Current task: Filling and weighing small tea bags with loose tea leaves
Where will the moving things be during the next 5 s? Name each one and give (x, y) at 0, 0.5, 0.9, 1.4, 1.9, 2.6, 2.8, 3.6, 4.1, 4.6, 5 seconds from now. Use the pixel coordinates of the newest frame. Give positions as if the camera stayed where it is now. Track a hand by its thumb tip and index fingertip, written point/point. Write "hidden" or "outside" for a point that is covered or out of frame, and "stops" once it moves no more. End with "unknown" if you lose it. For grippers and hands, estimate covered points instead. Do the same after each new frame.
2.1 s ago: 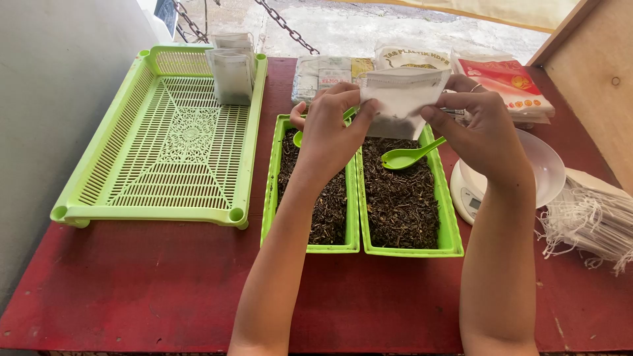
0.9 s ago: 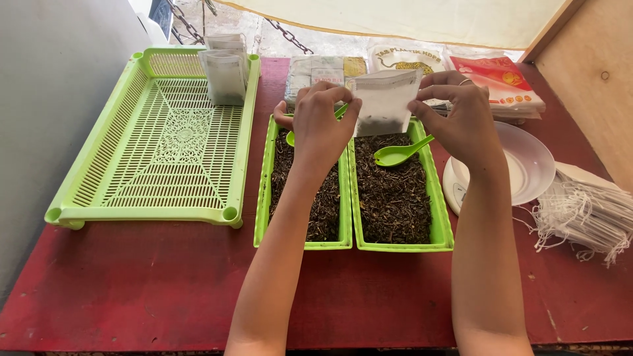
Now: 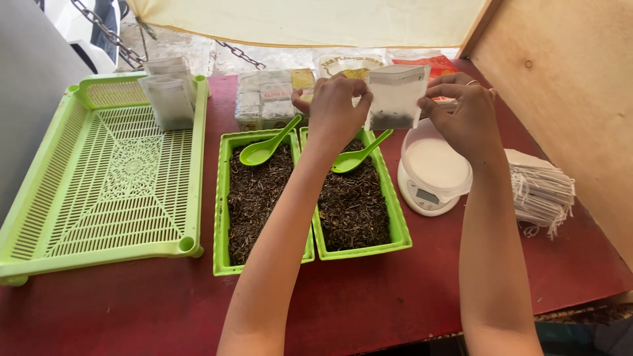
filled white tea bag: (397, 98) (430, 98) (447, 101) (452, 108) (447, 119) (439, 120) (438, 120) (438, 119) (441, 120) (448, 111) (432, 89)
left hand: (370, 95)/(368, 100) (408, 93)/(405, 99) (425, 97)/(423, 100) (428, 102)/(428, 105) (425, 109)/(423, 114) (424, 114)/(415, 111) (424, 112)/(413, 111) (426, 119)/(411, 112) (422, 117)/(420, 118) (425, 111)/(424, 113) (414, 91)/(410, 94)
right hand: (419, 100)/(422, 100) (451, 105)/(452, 105) (468, 108)/(467, 106) (471, 113)/(471, 112) (463, 125)/(464, 123) (467, 124)/(462, 119) (472, 123)/(469, 115) (456, 127)/(457, 117) (461, 120)/(459, 117) (469, 113)/(468, 112) (446, 95)/(447, 93)

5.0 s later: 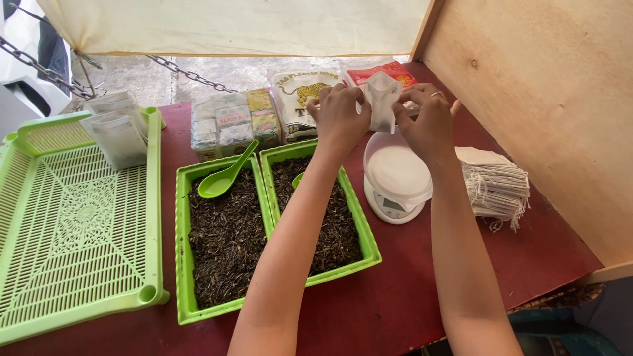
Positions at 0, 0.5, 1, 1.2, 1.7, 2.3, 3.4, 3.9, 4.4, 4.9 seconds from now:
filled white tea bag: (382, 102) (325, 101) (234, 115) (199, 122) (128, 142) (110, 150) (124, 152) stops
left hand: (366, 105)/(362, 108) (304, 107)/(304, 108) (218, 122)/(220, 128) (180, 127)/(187, 134) (106, 153)/(112, 153) (87, 159)/(89, 159) (99, 160)/(108, 156) (103, 156)/(89, 148) (114, 151)/(117, 153) (190, 154)/(193, 156)
right hand: (395, 106)/(396, 105) (344, 101)/(345, 100) (253, 112)/(255, 111) (216, 116)/(219, 116) (147, 136)/(150, 133) (132, 147)/(133, 145) (147, 144)/(143, 144) (145, 143)/(145, 143) (146, 142)/(148, 143) (213, 159)/(216, 155)

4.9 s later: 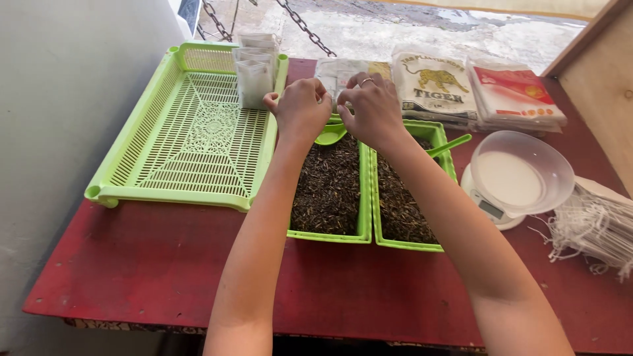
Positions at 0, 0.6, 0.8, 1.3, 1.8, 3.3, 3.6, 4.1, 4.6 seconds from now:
empty drawstring tea bag: hidden hidden hidden hidden (586, 177) (617, 144) (580, 105) (453, 95) (397, 125)
left hand: (326, 97)/(326, 100) (394, 115)/(387, 125) (418, 111)/(408, 119) (512, 129)/(505, 122) (578, 159)/(571, 147) (603, 130)/(602, 140) (564, 95)/(563, 100) (435, 87)/(433, 91) (391, 103)/(390, 100)
right hand: (340, 108)/(343, 106) (399, 127)/(405, 127) (425, 123)/(430, 123) (528, 131)/(533, 131) (601, 161)/(600, 159) outside/(627, 128) (615, 103)/(599, 99) (474, 80)/(470, 80) (407, 106)/(403, 105)

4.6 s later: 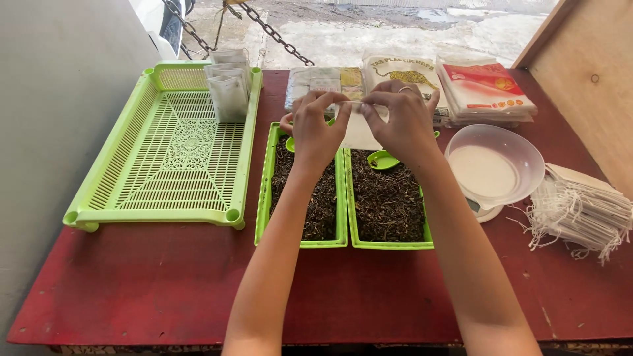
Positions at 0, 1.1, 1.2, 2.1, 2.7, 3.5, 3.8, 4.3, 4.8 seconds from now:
empty drawstring tea bag: (358, 127) (352, 154) (351, 158) (357, 149) (356, 141) (351, 143) (353, 138) (351, 139) (351, 132)
left hand: (349, 106)/(348, 103) (342, 146)/(341, 146) (342, 145)/(339, 145) (345, 141)/(333, 134) (344, 132)/(339, 131) (340, 134)/(335, 135) (336, 132)/(329, 132) (361, 145)/(343, 121) (348, 133)/(338, 126)
right hand: (364, 107)/(361, 107) (359, 130)/(354, 130) (359, 132)/(354, 132) (355, 130)/(356, 130) (358, 109)/(356, 117) (359, 126)/(357, 120) (369, 117)/(368, 112) (362, 121)/(363, 119) (372, 115)/(370, 110)

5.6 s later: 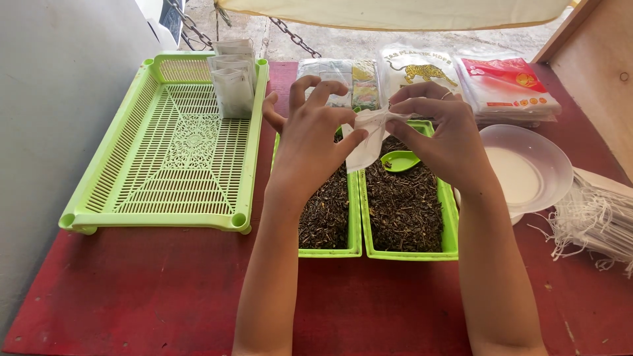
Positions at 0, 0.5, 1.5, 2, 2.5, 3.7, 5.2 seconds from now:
empty drawstring tea bag: (367, 138) (371, 126) (380, 114) (376, 105) (376, 126) (377, 129) (370, 140)
left hand: (369, 135)/(356, 133) (366, 123)/(355, 124) (373, 125)/(358, 127) (365, 113)/(354, 120) (360, 131)/(351, 138) (359, 160)/(351, 154) (376, 172)/(363, 133)
right hand: (386, 124)/(386, 117) (382, 127)/(382, 120) (395, 111)/(393, 114) (385, 119)/(390, 123) (387, 127)/(390, 99) (408, 120)/(408, 109) (397, 135)/(394, 129)

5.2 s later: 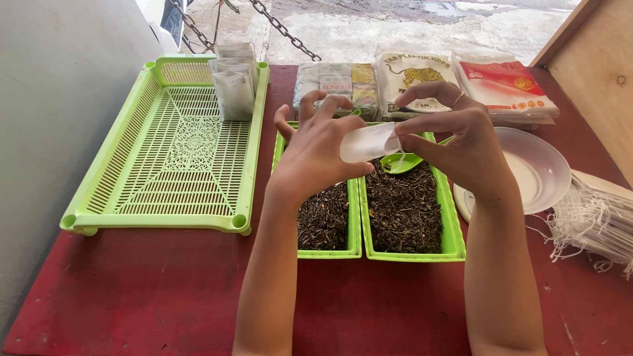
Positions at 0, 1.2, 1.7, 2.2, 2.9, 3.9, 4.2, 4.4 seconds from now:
green plastic spoon: (404, 161) (409, 161) (409, 154) (413, 182) (409, 138) (414, 152) (418, 149) (419, 142)
left hand: (376, 174)/(363, 135) (340, 152)/(342, 146) (339, 151)/(342, 146) (339, 153)/(342, 146) (336, 154)/(341, 146) (341, 156)/(344, 149) stops
right hand: (396, 137)/(394, 131) (443, 145)/(448, 153) (431, 137)/(435, 136) (430, 157)/(431, 155) (430, 121)/(433, 118) (433, 128)/(438, 134) (444, 121)/(449, 124) (443, 118)/(449, 120)

